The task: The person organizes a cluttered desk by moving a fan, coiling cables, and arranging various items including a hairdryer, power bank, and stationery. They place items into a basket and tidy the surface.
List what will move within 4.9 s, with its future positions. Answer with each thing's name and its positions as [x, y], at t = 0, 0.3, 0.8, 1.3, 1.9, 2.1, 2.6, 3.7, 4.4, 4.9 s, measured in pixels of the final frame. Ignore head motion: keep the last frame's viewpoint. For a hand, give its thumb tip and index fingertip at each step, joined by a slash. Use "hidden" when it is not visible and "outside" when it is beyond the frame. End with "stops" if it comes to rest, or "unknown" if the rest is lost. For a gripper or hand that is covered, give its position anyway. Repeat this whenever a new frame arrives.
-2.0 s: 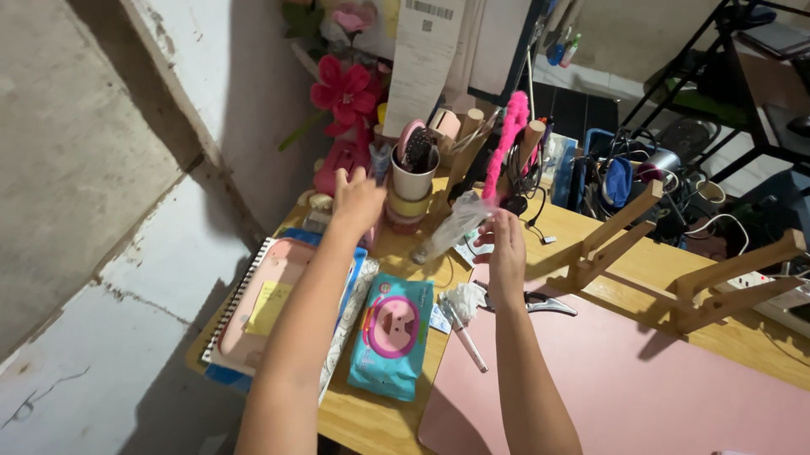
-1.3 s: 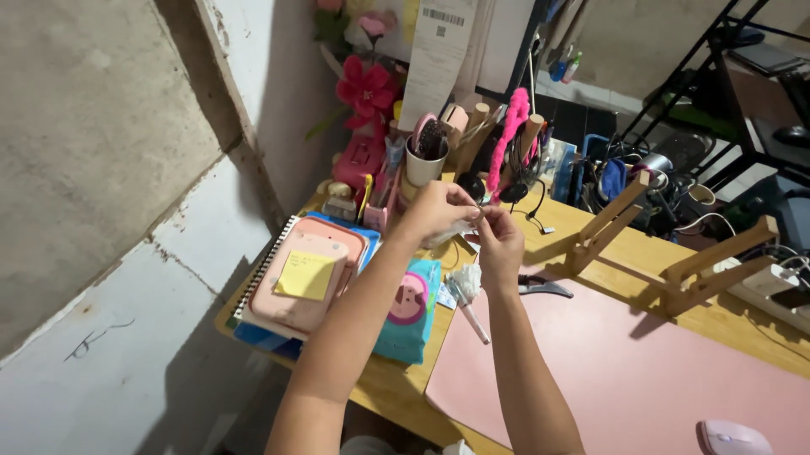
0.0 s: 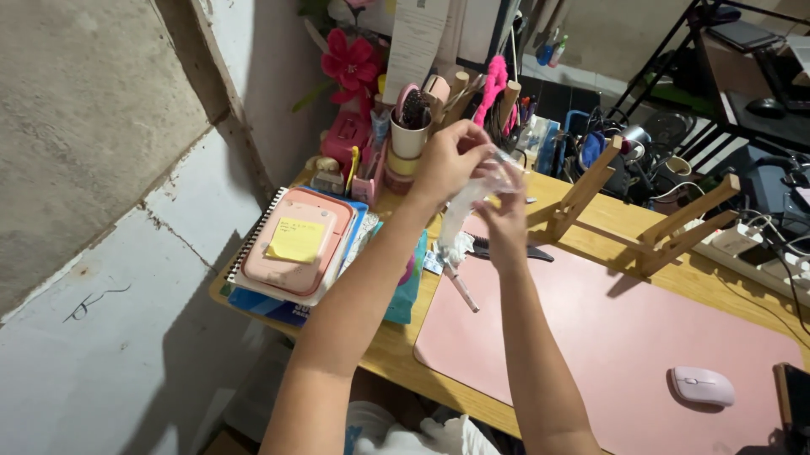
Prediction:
clear plastic bag: [471, 196] [471, 182] [452, 280] [444, 277] [443, 267] [436, 260] [447, 247] [458, 241] [466, 185] hidden
left hand: [492, 147]/[490, 145] [455, 133]/[454, 129] [451, 285]/[437, 281] [431, 272]/[433, 279] [456, 287]/[450, 283] [434, 266]/[439, 267] [437, 253]/[437, 247] [393, 153]/[382, 148] [448, 183]/[453, 176] [442, 185]/[442, 184]
right hand: [475, 203]/[500, 174] [455, 235]/[452, 238] [464, 290]/[467, 280] [463, 270]/[457, 272] [449, 274]/[460, 215] [444, 270]/[458, 209] [458, 218]/[479, 184] [480, 212]/[474, 208] [473, 189]/[477, 186] [490, 174]/[494, 174]

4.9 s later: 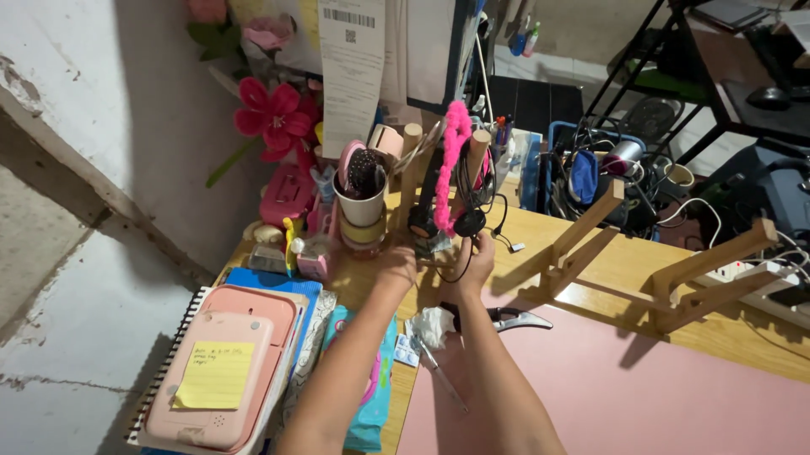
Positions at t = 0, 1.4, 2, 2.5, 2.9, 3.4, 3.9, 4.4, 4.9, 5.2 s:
large black hair clip: [511, 318] [494, 342] [428, 242] [375, 145] [355, 167] [342, 183] stops
crumpled white tissue: [432, 326] [432, 326] [432, 326] [432, 326] [432, 326] [447, 333] [407, 303] [304, 294] [280, 329] [254, 314]
left hand: [413, 246]/[414, 242] [453, 377]/[453, 358] [370, 292]/[362, 265] [350, 188]/[343, 178] [367, 198]/[360, 183] [445, 337]/[445, 303] [411, 311]/[395, 299] [294, 302]/[271, 286] [268, 333]/[243, 325] [356, 396]/[335, 364]
right hand: [467, 236]/[472, 233] [497, 367]/[507, 353] [439, 260]/[437, 247] [392, 167]/[393, 153] [378, 184]/[379, 171] [453, 308]/[454, 293] [414, 325]/[414, 301] [321, 302]/[321, 288] [300, 317]/[303, 304] [408, 349]/[406, 332]

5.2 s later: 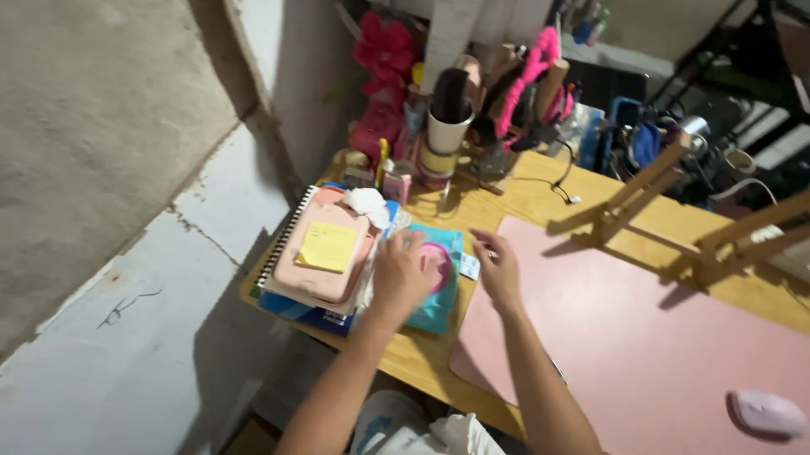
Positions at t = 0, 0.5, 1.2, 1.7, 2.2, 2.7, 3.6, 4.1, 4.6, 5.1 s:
small white and blue sachet: [470, 267] [446, 230] [410, 173] hidden hidden hidden hidden hidden hidden hidden
white pen: [499, 291] [502, 289] [480, 239] [437, 191] [477, 149] [462, 96] hidden hidden hidden hidden
slim pen with dark tip: [558, 372] hidden hidden hidden hidden hidden [534, 343] [531, 273] [527, 103] [468, 69]
left hand: [436, 261]/[422, 235] [478, 273]/[486, 260] [415, 183]/[408, 161] [403, 143]/[404, 146] [408, 135]/[409, 133] [434, 136]/[440, 121] [531, 331]/[514, 306] [520, 272]/[499, 235] [466, 175]/[463, 152] [457, 131]/[459, 98]
right hand: [475, 244]/[474, 232] [509, 315]/[514, 297] [488, 264]/[490, 260] [451, 198]/[447, 194] [494, 153]/[489, 148] [468, 87]/[471, 88] [550, 349]/[553, 339] [522, 299]/[524, 291] [493, 117]/[491, 108] [462, 103]/[466, 94]

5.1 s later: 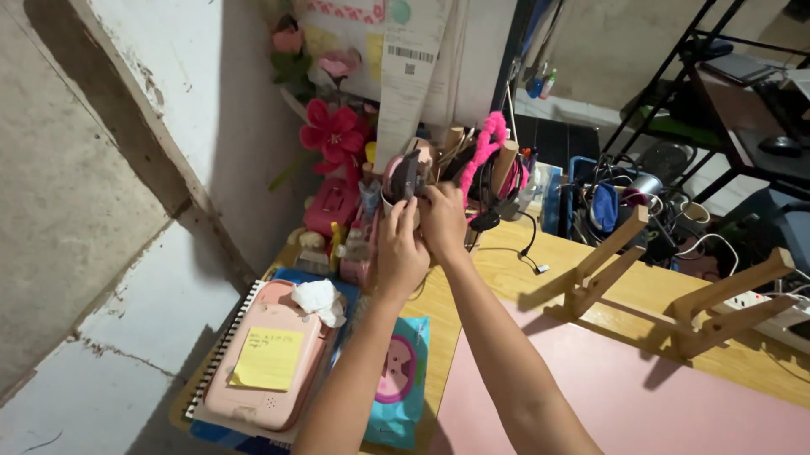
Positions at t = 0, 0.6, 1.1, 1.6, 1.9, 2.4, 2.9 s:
pink desk mat: [626, 398] [626, 398] [626, 398] outside outside outside outside
left hand: [415, 231]/[414, 199] [494, 341]/[495, 312] [498, 420]/[485, 391] [446, 388]/[436, 365] [448, 391]/[440, 369] [567, 441]/[565, 414] outside
right hand: [418, 198]/[422, 188] [500, 339]/[502, 321] outside outside outside outside outside

